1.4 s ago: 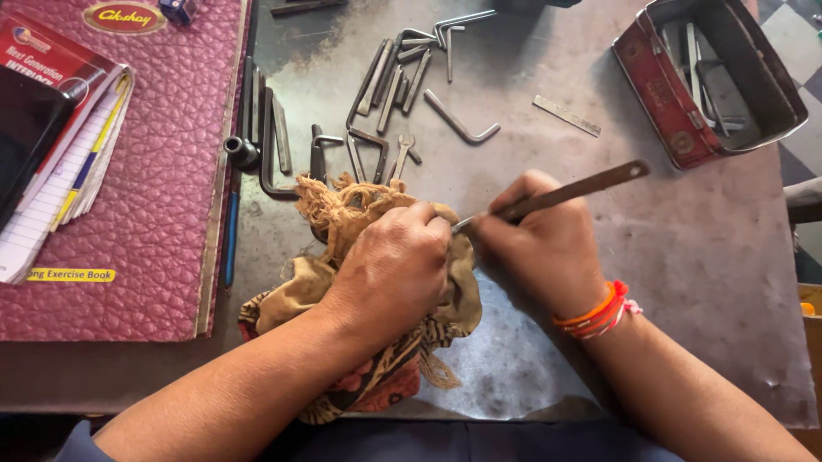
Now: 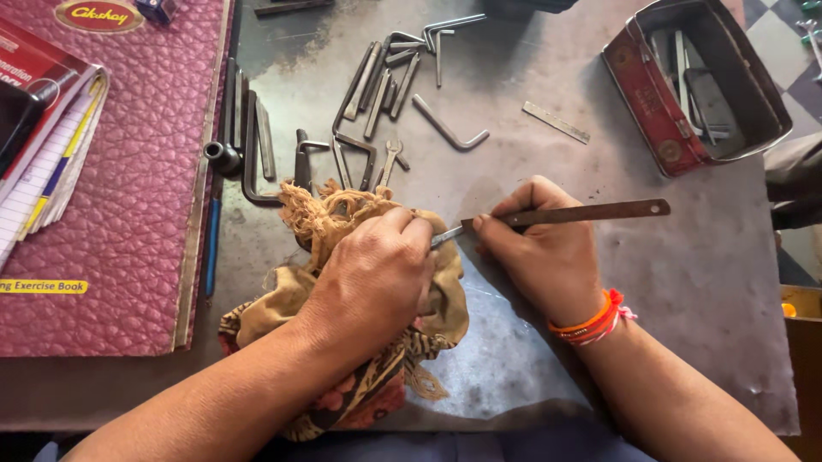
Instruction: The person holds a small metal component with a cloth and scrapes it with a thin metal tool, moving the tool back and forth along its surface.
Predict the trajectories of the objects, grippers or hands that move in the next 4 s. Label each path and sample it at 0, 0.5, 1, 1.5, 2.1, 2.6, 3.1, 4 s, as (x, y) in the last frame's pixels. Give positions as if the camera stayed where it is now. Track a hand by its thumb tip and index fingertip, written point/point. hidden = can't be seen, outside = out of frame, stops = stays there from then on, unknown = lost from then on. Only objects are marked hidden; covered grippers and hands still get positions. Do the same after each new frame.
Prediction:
right hand: (479, 218)/(499, 219) (471, 226)/(493, 228) (484, 220)/(503, 221) (486, 226)/(504, 227) (464, 225)/(485, 231) (467, 220)/(487, 225) (465, 218)/(487, 217) (464, 226)/(486, 225)

